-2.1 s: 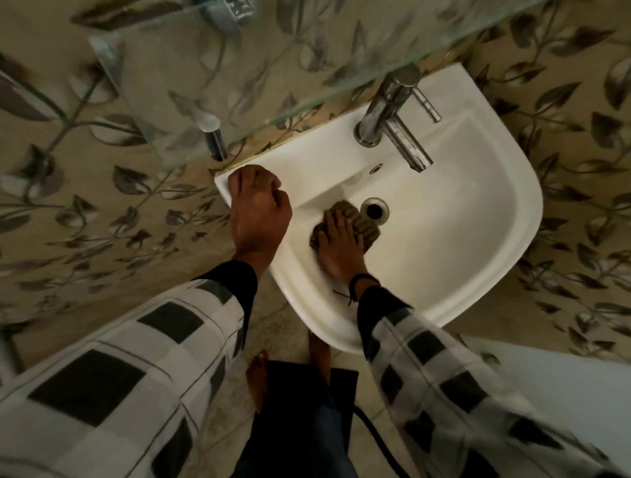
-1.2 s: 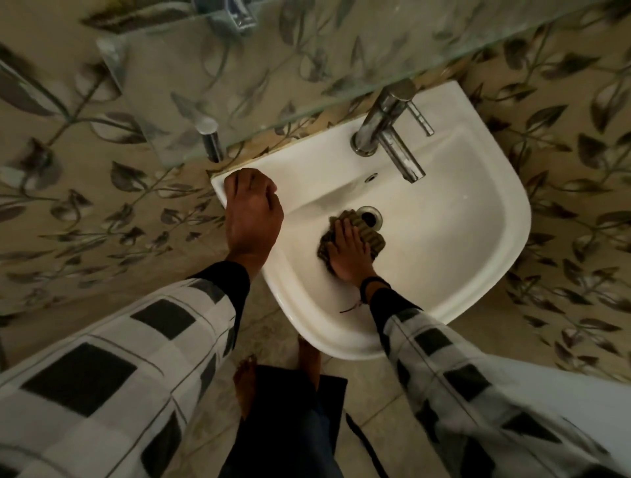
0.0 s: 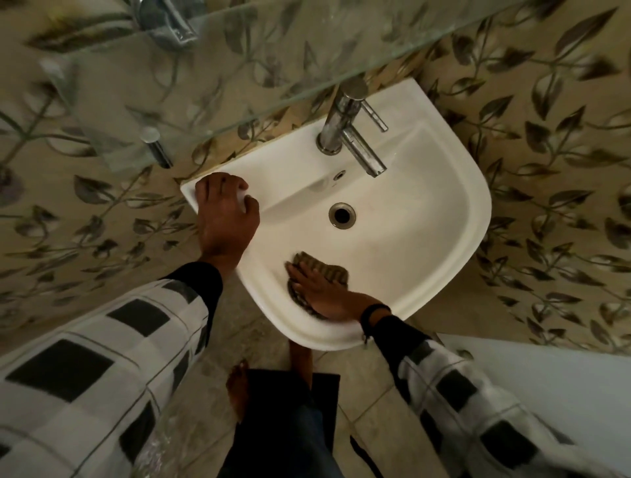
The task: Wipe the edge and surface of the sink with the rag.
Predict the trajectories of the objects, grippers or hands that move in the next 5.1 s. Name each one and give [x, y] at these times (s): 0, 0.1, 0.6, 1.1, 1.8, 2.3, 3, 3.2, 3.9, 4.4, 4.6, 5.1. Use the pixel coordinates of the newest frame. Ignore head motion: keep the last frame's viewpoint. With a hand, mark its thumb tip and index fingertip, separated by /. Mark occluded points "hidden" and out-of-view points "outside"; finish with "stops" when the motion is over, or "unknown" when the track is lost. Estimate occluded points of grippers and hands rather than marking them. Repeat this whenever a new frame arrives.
dark checkered rag: [317, 282] [331, 273] [333, 272] [352, 259] [318, 272] [317, 283] [362, 293] [323, 297] [370, 293] [360, 276] [391, 227] [394, 215]
right hand: [296, 287]/[289, 264] [308, 280]/[306, 258] [309, 277]/[308, 257] [327, 268]/[328, 246] [293, 280]/[292, 257] [293, 291]/[288, 268] [342, 300]/[333, 283] [303, 304]/[296, 282] [352, 306]/[342, 296] [349, 296]/[339, 287] [369, 241]/[368, 218] [374, 230]/[372, 207]

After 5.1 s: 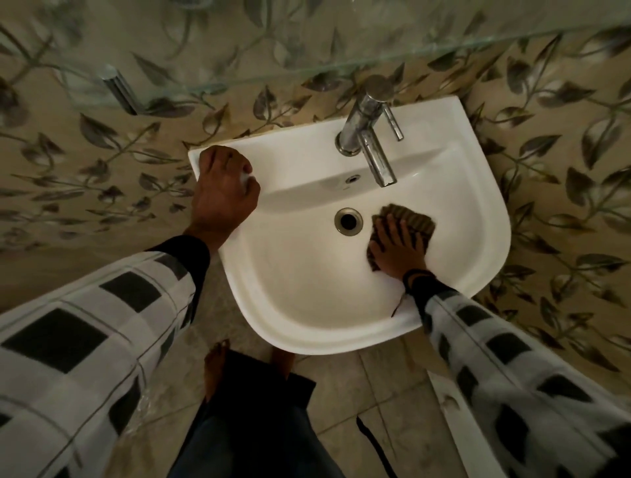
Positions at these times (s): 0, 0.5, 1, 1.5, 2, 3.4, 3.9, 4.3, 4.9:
dark checkered rag: [401, 234] [378, 254] [354, 257] [379, 233] [397, 206] [459, 209] [386, 299] [383, 283] [379, 277]
right hand: [376, 244]/[381, 220] [365, 275]/[358, 264] [339, 277]/[332, 257] [363, 253]/[360, 226] [376, 220]/[377, 195] [442, 235]/[435, 212] [370, 308]/[361, 288] [364, 304]/[358, 281] [355, 288]/[364, 261]

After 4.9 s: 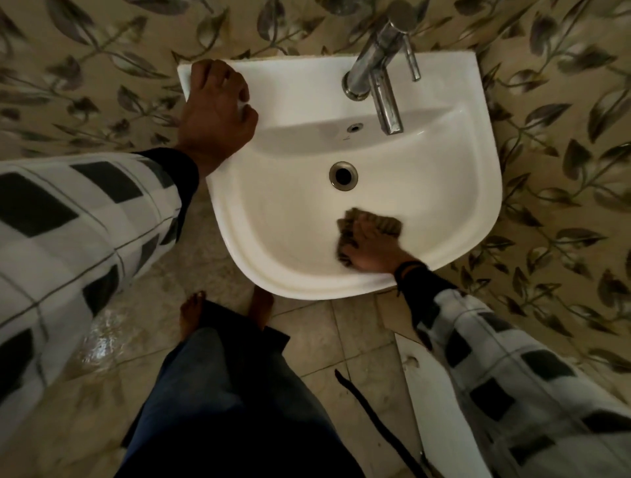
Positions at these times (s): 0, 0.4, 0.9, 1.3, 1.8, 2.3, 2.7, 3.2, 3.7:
dark checkered rag: [368, 234] [383, 229] [377, 231] [336, 251] [329, 257] [297, 246] [364, 178] [281, 225] [425, 194]
right hand: [343, 242]/[355, 218] [359, 242]/[364, 219] [355, 237]/[364, 216] [332, 263]/[322, 246] [319, 265]/[311, 245] [288, 257]/[282, 236] [339, 187]/[359, 166] [265, 236]/[263, 207] [414, 214]/[410, 196]

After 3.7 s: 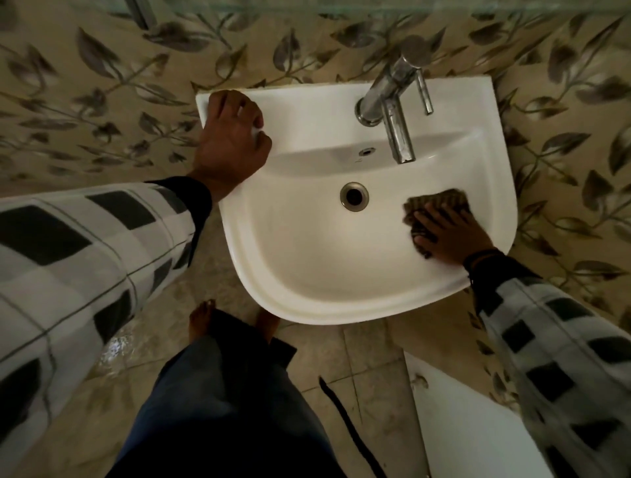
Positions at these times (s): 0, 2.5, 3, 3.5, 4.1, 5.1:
dark checkered rag: [437, 219] hidden [347, 173] [432, 181] [393, 122] [393, 140]

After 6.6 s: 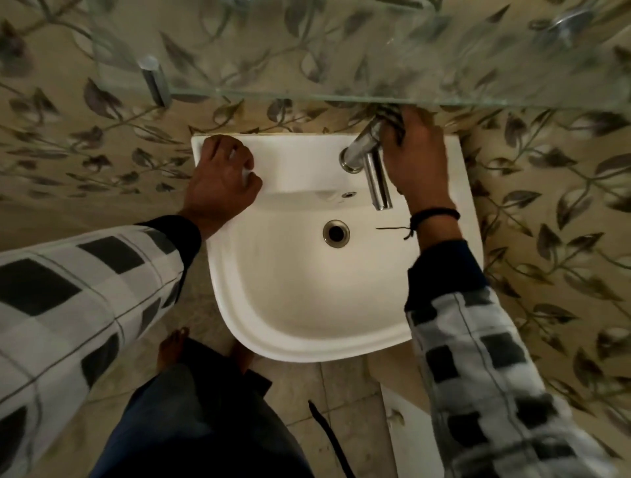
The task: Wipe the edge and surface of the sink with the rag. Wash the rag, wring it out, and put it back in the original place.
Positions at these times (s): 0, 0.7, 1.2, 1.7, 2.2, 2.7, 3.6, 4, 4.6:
dark checkered rag: [393, 122] [391, 167] [371, 188] [374, 172] [368, 256] [360, 270] [300, 251] [292, 226] [234, 269]
left hand: [251, 177]/[243, 167] [250, 176]/[242, 166] [251, 175]/[243, 165] [251, 176]/[243, 166] [248, 177]/[241, 168] [253, 178]/[255, 172] [333, 239]/[314, 227] [303, 212]/[296, 187] [211, 241]/[227, 205]
right hand: [392, 125]/[397, 112] [403, 130]/[377, 130] [378, 166]/[369, 179] [367, 182]/[397, 167] [378, 243]/[370, 241] [368, 268]/[367, 253] [376, 226]/[304, 200] [314, 248]/[294, 245] [264, 286]/[320, 240]

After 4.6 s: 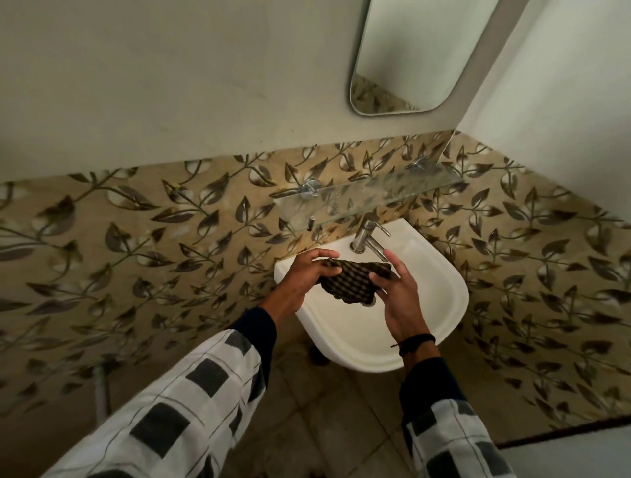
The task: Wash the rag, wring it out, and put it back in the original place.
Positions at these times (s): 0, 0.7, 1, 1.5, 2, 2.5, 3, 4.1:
dark checkered rag: [353, 280] [385, 277] [385, 283] [374, 289] [363, 275] [370, 283] [358, 291] [362, 289]
left hand: [341, 271]/[339, 258] [392, 304]/[376, 273] [384, 284]/[391, 286] [376, 271]/[375, 275] [371, 266]/[366, 271] [346, 262]/[351, 270] [352, 267]/[356, 274] [345, 271]/[345, 262]
right hand: [370, 276]/[381, 252] [391, 264]/[385, 236] [388, 257]/[390, 242] [369, 261]/[371, 263] [374, 261]/[373, 260] [392, 253]/[381, 249] [361, 271]/[357, 262] [377, 277]/[362, 262]

